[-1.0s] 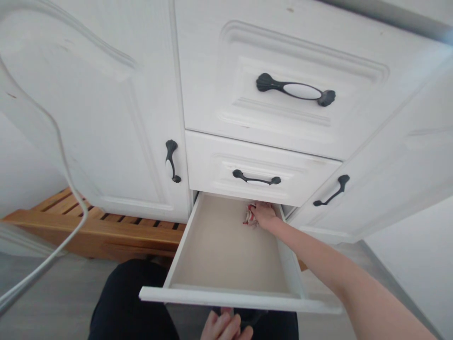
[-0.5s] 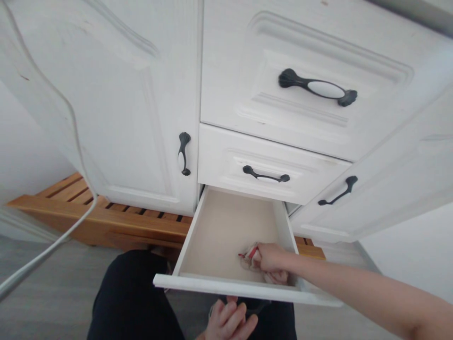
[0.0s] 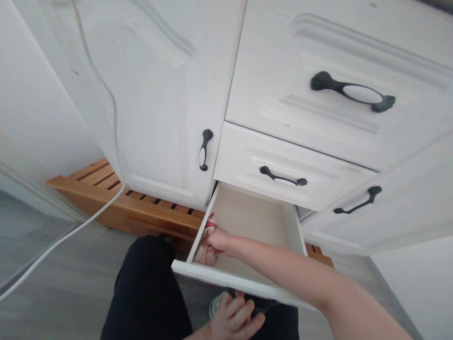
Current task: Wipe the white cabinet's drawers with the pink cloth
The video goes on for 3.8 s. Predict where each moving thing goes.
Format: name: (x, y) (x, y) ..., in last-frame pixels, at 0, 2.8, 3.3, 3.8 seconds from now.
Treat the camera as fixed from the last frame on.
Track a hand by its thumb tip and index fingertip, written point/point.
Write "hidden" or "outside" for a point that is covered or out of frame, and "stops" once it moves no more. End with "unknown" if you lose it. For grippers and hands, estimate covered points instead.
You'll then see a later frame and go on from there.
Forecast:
pink cloth: (207, 246) (290, 214) (211, 189) (256, 205)
white drawer with black handle: (246, 287) (257, 212) stops
left hand: (249, 311)/(259, 320) (219, 273)/(235, 249) (205, 299)/(211, 295) (205, 297)/(212, 295)
right hand: (198, 249)/(199, 244) (283, 218)/(287, 206) (208, 198)/(196, 186) (261, 212)/(248, 207)

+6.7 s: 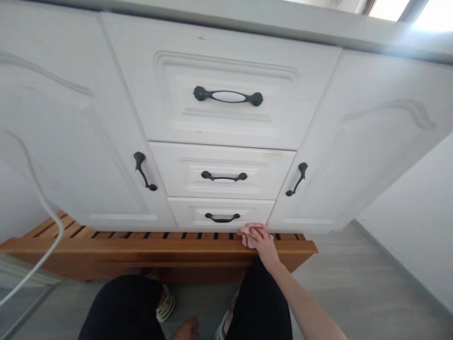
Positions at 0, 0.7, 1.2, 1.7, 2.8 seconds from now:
pink cloth: (251, 234) (233, 295) (216, 304) (216, 293) (225, 284)
right hand: (254, 241)/(244, 233) (244, 284)/(236, 278) (231, 296)/(220, 284) (232, 288)/(212, 285) (214, 297)/(216, 282)

